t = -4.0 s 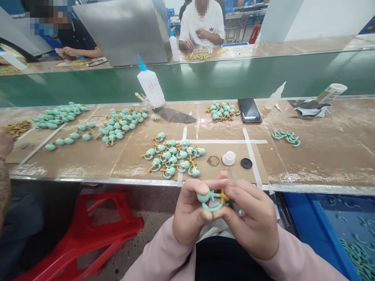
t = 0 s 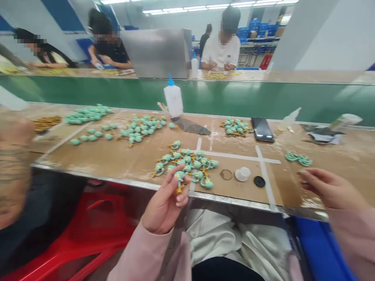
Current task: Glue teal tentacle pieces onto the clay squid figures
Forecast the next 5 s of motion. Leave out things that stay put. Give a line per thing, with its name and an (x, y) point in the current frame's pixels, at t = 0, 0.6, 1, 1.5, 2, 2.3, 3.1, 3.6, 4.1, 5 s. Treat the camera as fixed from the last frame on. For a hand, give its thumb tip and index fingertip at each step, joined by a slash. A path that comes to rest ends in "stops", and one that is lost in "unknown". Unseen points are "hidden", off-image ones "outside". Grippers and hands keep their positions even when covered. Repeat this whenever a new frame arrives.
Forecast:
teal squid figure with orange body: (180, 180) (201, 192) (201, 193) (201, 194) (202, 194) (204, 195) (203, 194) (214, 198) (218, 196) (222, 199)
curved teal tentacle piece: hidden (259, 162) (250, 163) (250, 163) (254, 164) (253, 171) (252, 171) (230, 200) (242, 202) (242, 194)
left hand: (180, 178)/(183, 167) (203, 193)/(203, 180) (203, 193)/(203, 182) (203, 194)/(204, 183) (202, 193)/(204, 184) (205, 194)/(207, 185) (205, 196)/(206, 183) (219, 206)/(214, 183) (224, 201)/(220, 184) (226, 200)/(221, 190)
right hand: (298, 175)/(297, 176) (255, 165)/(261, 170) (246, 163)/(252, 168) (245, 164)/(252, 168) (250, 167)/(257, 170) (249, 174)/(257, 176) (249, 174)/(263, 177) (229, 200)/(235, 207) (242, 200)/(244, 206) (243, 193)/(240, 198)

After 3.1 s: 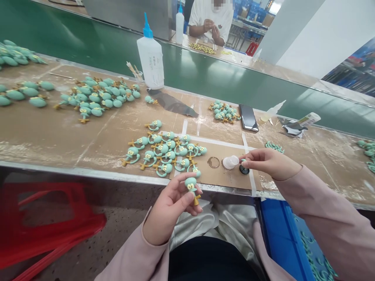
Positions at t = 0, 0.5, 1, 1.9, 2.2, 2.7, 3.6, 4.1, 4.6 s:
teal squid figure with orange body: (192, 189) (209, 195) (216, 194) (219, 196) (223, 203) (226, 207) (226, 206) (237, 228) (248, 244)
curved teal tentacle piece: (243, 162) (230, 198) (245, 200) (245, 191) (247, 202) (243, 207) (237, 211) (245, 253) (259, 275)
left hand: (195, 191)/(196, 176) (215, 204)/(210, 177) (224, 200)/(216, 178) (225, 198)/(216, 184) (231, 212)/(223, 183) (233, 215)/(228, 184) (237, 215)/(231, 194) (238, 253)/(238, 216) (243, 280)/(252, 244)
right hand: (242, 165)/(252, 168) (231, 200)/(234, 205) (246, 198)/(244, 203) (247, 191)/(241, 195) (248, 202)/(241, 206) (245, 213)/(245, 220) (249, 211)/(242, 219) outside/(257, 207) outside/(251, 244)

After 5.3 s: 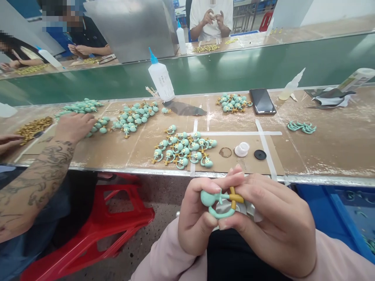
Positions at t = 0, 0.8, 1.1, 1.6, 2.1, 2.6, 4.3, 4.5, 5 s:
teal squid figure with orange body: (217, 198) (171, 163) (149, 162) (146, 161) (132, 178) (169, 225) (228, 217) (235, 230) (250, 240)
curved teal tentacle piece: (221, 215) (169, 170) (147, 166) (149, 163) (132, 187) (178, 245) hidden (245, 255) (246, 246)
gray sandpaper strip: (185, 109) (185, 109) (181, 110) (175, 78) (200, 190) (218, 228) hidden (262, 254) (283, 230)
left hand: (215, 213)/(220, 195) (163, 166)/(172, 157) (147, 163)/(145, 154) (142, 164)/(143, 157) (116, 185)/(133, 171) (156, 242)/(184, 210) (247, 238)/(256, 209) (241, 246)/(257, 223) (232, 219)/(264, 231)
right hand: (220, 212)/(229, 205) (204, 142)/(208, 146) (194, 112)/(198, 111) (177, 50)/(177, 58) (169, 189)/(185, 193) (224, 248)/(195, 268) unknown

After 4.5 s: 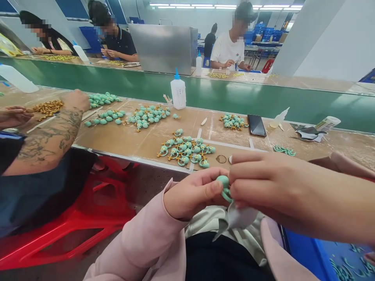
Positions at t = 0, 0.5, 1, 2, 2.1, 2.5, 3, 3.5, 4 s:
teal squid figure with orange body: (223, 183) (229, 182) (235, 186) (192, 163) (185, 160) (172, 156) (180, 154) (216, 173) (224, 183)
curved teal tentacle piece: (227, 196) (226, 185) (237, 193) (190, 165) (184, 164) (171, 160) (183, 164) (219, 186) (225, 195)
gray sandpaper strip: (237, 217) (255, 200) (243, 212) (258, 113) (231, 103) (192, 103) (190, 112) stops
left hand: (226, 184)/(236, 185) (223, 169)/(239, 179) (239, 179)/(248, 194) (181, 153)/(194, 156) (175, 153)/(187, 154) (163, 151)/(171, 150) (174, 157)/(178, 145) (227, 184)/(232, 162) (232, 191)/(236, 175)
right hand: (246, 195)/(245, 212) (270, 187)/(268, 190) (240, 200)/(253, 204) (265, 68)/(266, 77) (237, 66)/(239, 75) (196, 86)/(196, 90) (184, 159)/(191, 146) (226, 184)/(230, 172) (238, 194)/(235, 184)

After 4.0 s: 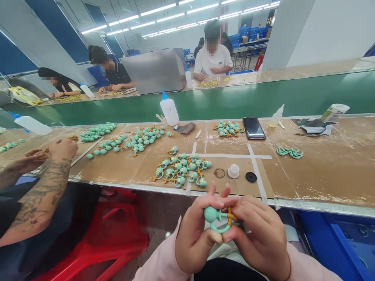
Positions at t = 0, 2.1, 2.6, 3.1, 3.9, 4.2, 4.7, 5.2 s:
teal squid figure with orange body: (216, 215) (187, 148) stops
curved teal tentacle piece: (220, 229) (188, 150) stops
teal squid figure with orange body: (136, 151) (130, 152) (131, 160) (150, 165) (205, 178) (213, 179) (208, 184) (203, 185)
curved teal tentacle piece: hidden hidden hidden hidden (299, 156) (301, 158) (303, 164) (273, 161)
left hand: (219, 233)/(224, 208) (137, 152)/(132, 150) (139, 158)/(136, 160) unknown

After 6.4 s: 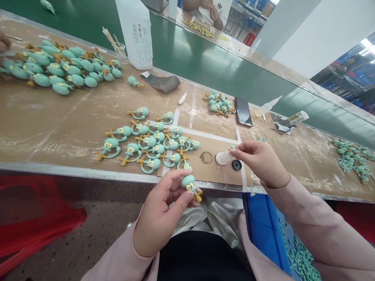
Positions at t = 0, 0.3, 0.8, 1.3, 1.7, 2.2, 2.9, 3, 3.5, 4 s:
teal squid figure with orange body: (190, 187) (190, 186) (192, 186) (191, 186) (190, 185) (201, 195) (226, 202) (229, 204) (246, 222) (262, 237)
curved teal tentacle piece: (232, 148) (231, 149) (237, 156) (235, 157) (236, 155) (238, 186) (253, 204) (254, 207) (261, 225) (271, 241)
left hand: (192, 191)/(190, 174) (191, 191)/(190, 174) (192, 190)/(191, 174) (192, 189)/(191, 174) (192, 188)/(191, 172) (210, 196)/(202, 179) (233, 212)/(222, 185) (238, 214)/(224, 186) (246, 229)/(247, 203) (270, 260)/(274, 225)
right hand: (231, 151)/(237, 158) (231, 152)/(237, 159) (235, 156)/(239, 163) (233, 157)/(237, 165) (237, 157)/(242, 165) (238, 189)/(231, 191) (256, 209)/(255, 220) (257, 213)/(256, 223) (263, 232)/(265, 248) (271, 255)/(283, 264)

